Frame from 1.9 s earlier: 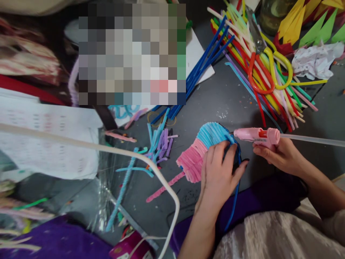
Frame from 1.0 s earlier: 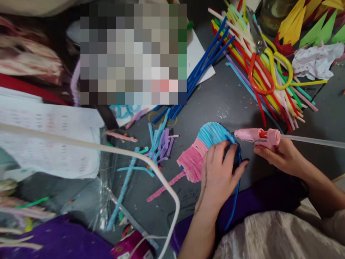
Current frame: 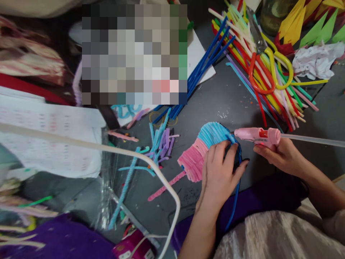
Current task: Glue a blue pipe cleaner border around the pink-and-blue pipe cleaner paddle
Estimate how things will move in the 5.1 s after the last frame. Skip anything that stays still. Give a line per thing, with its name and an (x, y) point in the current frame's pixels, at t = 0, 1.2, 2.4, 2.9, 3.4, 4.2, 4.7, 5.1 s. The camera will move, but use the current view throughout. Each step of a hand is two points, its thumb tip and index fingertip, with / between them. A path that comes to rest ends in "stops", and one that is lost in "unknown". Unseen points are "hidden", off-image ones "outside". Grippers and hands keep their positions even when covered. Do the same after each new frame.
pink hot glue gun: (260, 137) (260, 137) (260, 137) (261, 137) (261, 137) (269, 133) (270, 133) (279, 133)
right hand: (252, 147)/(269, 156) (251, 148)/(266, 157) (252, 147)/(265, 153) (253, 148)/(266, 155) (253, 147)/(263, 154) (265, 141)/(268, 151) (265, 143)/(264, 145) (275, 145)/(267, 143)

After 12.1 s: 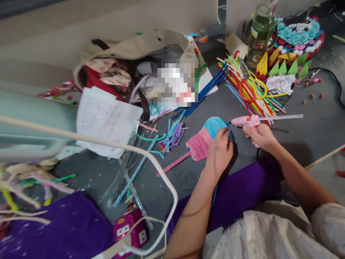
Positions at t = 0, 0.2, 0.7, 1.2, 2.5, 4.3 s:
dark blue pipe cleaner: (216, 188) (216, 189) (217, 187) (222, 179) (246, 169) (231, 158)
left hand: (230, 139)/(233, 132) (230, 139)/(233, 132) (234, 140)/(235, 133) (235, 138)/(235, 132) (237, 141)/(235, 133) (233, 139)/(234, 132)

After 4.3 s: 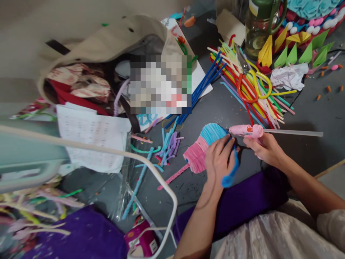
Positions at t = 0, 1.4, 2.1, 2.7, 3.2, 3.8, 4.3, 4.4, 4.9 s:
pink hot glue gun: hidden (252, 130) (252, 130) (254, 130) (269, 122) (276, 123) (275, 122) (275, 122) (259, 129)
dark blue pipe cleaner: (233, 171) (264, 169) (240, 191) (258, 170) (259, 163) (262, 160) (261, 158) (262, 158) (258, 165)
pink-and-blue pipe cleaner paddle: (204, 147) (204, 147) (204, 147) (204, 147) (204, 147) (206, 147) (158, 145) (131, 155) (201, 162)
left hand: (235, 149)/(236, 140) (236, 145)/(237, 138) (224, 150)/(228, 141) (221, 152)/(226, 145) (210, 150)/(198, 138) (189, 165)/(181, 155) (149, 190)/(150, 187) (134, 204)/(136, 199) (176, 190)/(178, 189)

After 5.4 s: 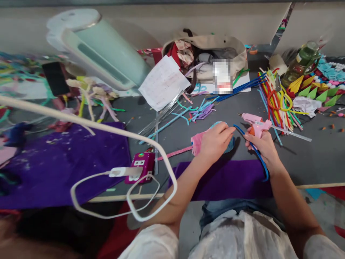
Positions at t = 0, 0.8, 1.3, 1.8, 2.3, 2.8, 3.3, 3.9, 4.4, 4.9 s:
pink hot glue gun: (257, 124) (251, 133) (248, 135) stops
dark blue pipe cleaner: (254, 147) (241, 155) stops
left hand: (231, 132)/(234, 130) (227, 142)/(235, 136) (223, 141)/(229, 138) (224, 140)/(229, 137) (224, 140)/(230, 137) (225, 139)/(231, 136) (226, 140)/(231, 137) (226, 140)/(234, 137) stops
right hand: (243, 134)/(248, 132) (243, 137)/(245, 149) (241, 140)/(245, 148) (242, 141)/(243, 146) (241, 141)/(243, 146) (241, 140)/(243, 149) unknown

